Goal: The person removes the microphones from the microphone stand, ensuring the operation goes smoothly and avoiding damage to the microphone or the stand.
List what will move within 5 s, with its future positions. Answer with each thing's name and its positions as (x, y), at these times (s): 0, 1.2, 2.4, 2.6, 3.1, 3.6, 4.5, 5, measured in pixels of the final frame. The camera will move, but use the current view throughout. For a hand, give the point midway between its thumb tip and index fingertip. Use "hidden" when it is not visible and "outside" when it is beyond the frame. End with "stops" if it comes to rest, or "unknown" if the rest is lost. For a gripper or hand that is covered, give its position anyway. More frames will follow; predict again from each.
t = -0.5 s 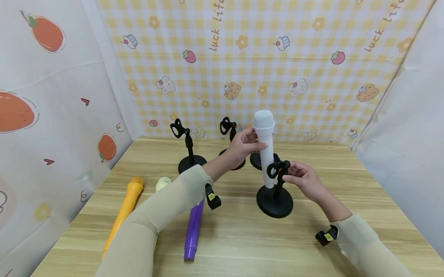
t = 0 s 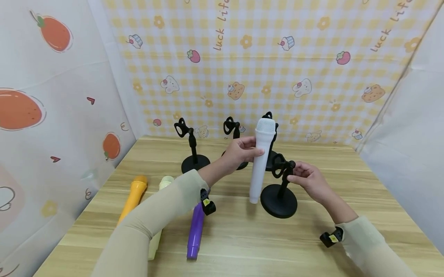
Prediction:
white microphone: (260, 161) (256, 175) (249, 189) (247, 191) (244, 199) (242, 205) (239, 212) (239, 214)
black microphone stand: (283, 185) (283, 185) (294, 173) (298, 168) (304, 158) (308, 151) (312, 146) (312, 148)
left hand: (262, 146) (258, 157) (250, 168) (249, 170) (245, 177) (245, 183) (240, 189) (239, 192)
right hand: (286, 175) (286, 175) (302, 158) (307, 153) (315, 142) (318, 134) (321, 129) (320, 131)

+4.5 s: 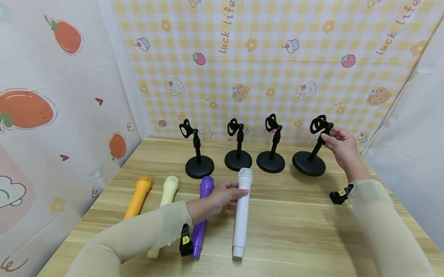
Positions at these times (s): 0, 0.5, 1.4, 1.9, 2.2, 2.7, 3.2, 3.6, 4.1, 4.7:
left hand: (243, 190) (243, 193) (241, 196) (240, 197) (241, 198) (241, 199) (239, 196) stops
right hand: (325, 131) (324, 133) (322, 137) (320, 139) stops

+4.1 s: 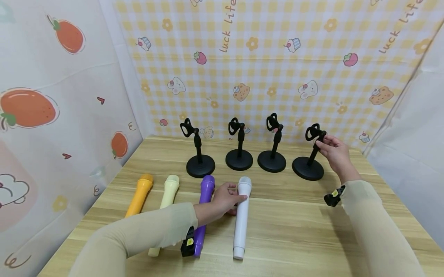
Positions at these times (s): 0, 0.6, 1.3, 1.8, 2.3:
left hand: (239, 192) (239, 192) (237, 190) (233, 179) (221, 162)
right hand: (319, 139) (319, 139) (323, 138) (332, 134) (329, 131)

